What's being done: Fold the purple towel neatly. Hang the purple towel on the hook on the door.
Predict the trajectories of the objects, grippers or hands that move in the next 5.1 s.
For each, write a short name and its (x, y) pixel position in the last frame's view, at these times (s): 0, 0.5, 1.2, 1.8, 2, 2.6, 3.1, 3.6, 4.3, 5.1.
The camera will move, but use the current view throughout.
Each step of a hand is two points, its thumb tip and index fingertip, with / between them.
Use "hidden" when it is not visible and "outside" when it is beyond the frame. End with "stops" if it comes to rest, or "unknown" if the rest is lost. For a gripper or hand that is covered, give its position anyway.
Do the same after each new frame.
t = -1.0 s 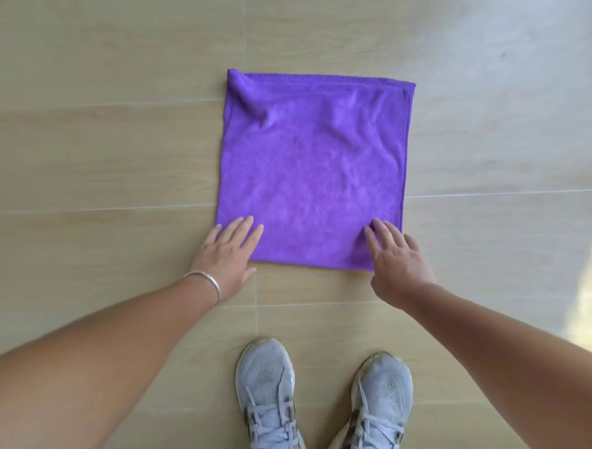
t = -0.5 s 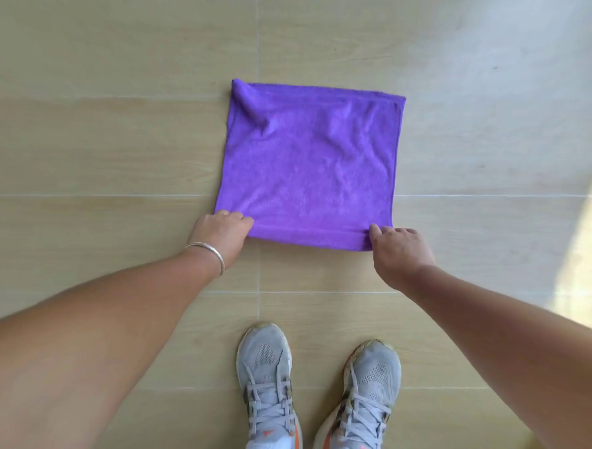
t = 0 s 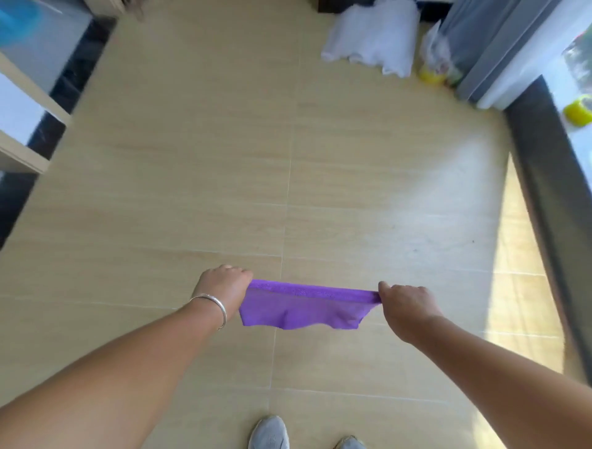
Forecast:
purple towel: (307, 305) (288, 87) hidden hidden hidden hidden hidden hidden outside outside
left hand: (230, 284)/(244, 281) outside unknown
right hand: (398, 302)/(387, 297) outside unknown

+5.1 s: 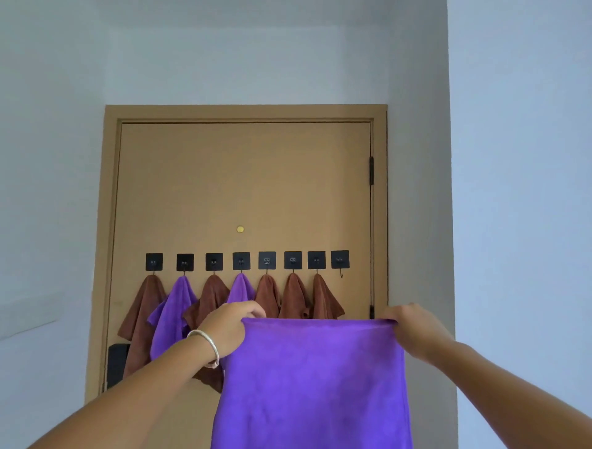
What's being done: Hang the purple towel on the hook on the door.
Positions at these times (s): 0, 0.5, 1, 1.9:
purple towel: (314, 396) (322, 348) (342, 318) (345, 326)
left hand: (238, 319)/(265, 322) (291, 291)/(290, 292) (312, 273)/(329, 269) (337, 302)/(342, 295)
right hand: (402, 319)/(376, 327) (382, 299)/(368, 306) (366, 273)/(356, 267) (349, 304)/(346, 288)

